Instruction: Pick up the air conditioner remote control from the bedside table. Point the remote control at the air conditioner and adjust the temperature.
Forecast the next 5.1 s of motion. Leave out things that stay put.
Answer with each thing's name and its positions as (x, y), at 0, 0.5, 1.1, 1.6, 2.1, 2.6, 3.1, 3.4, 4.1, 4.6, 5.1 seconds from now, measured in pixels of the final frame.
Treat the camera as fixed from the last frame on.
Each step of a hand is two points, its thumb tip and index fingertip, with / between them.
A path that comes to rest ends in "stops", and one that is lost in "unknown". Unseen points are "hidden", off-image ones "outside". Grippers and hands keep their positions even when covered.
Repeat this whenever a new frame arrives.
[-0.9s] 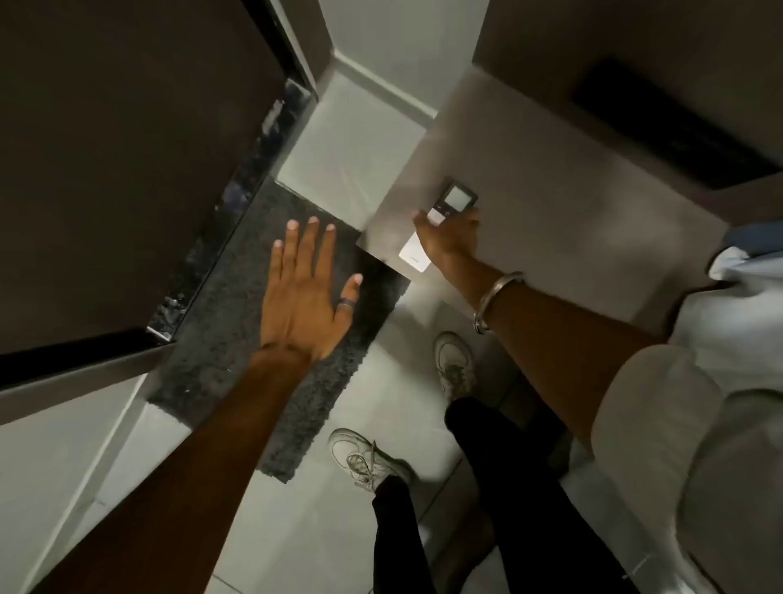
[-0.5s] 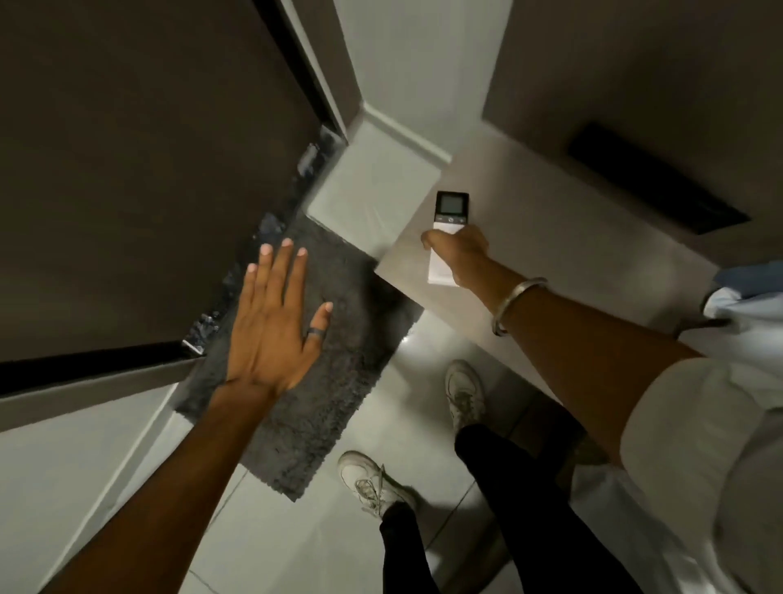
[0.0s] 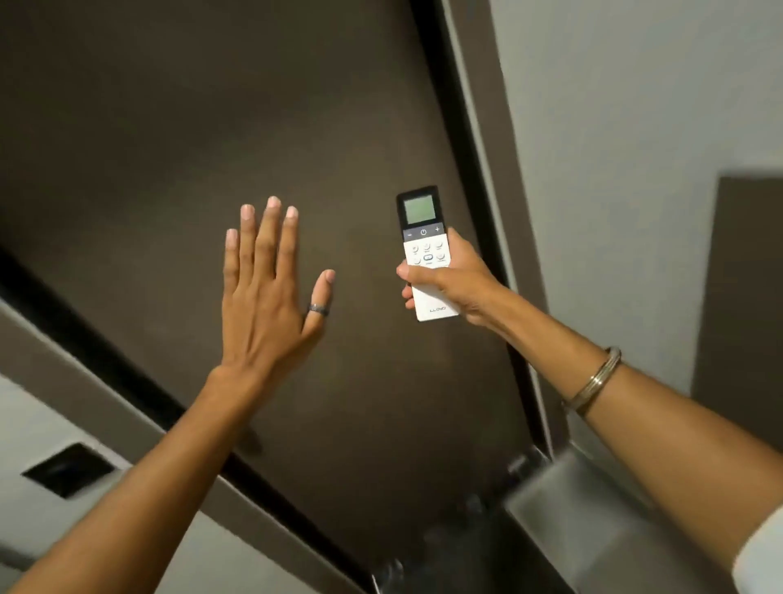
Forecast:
white and black air conditioner remote: (427, 254) outside outside outside outside outside outside outside outside outside outside
right hand: (390, 270)/(408, 243) outside outside outside unknown

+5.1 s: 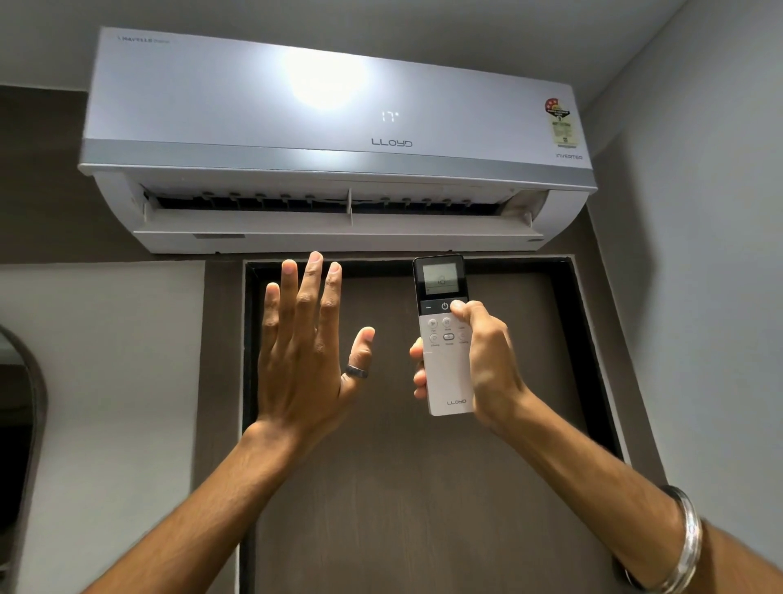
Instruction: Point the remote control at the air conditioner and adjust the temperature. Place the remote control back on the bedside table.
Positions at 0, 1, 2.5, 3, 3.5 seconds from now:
white and black air conditioner remote: (445, 336) (448, 332) (480, 422) outside hidden
left hand: (363, 325)/(324, 267) (362, 325)/(323, 268) (427, 430)/(399, 374) outside outside
right hand: (453, 303)/(424, 331) (459, 302)/(425, 324) (462, 418)/(488, 414) outside unknown

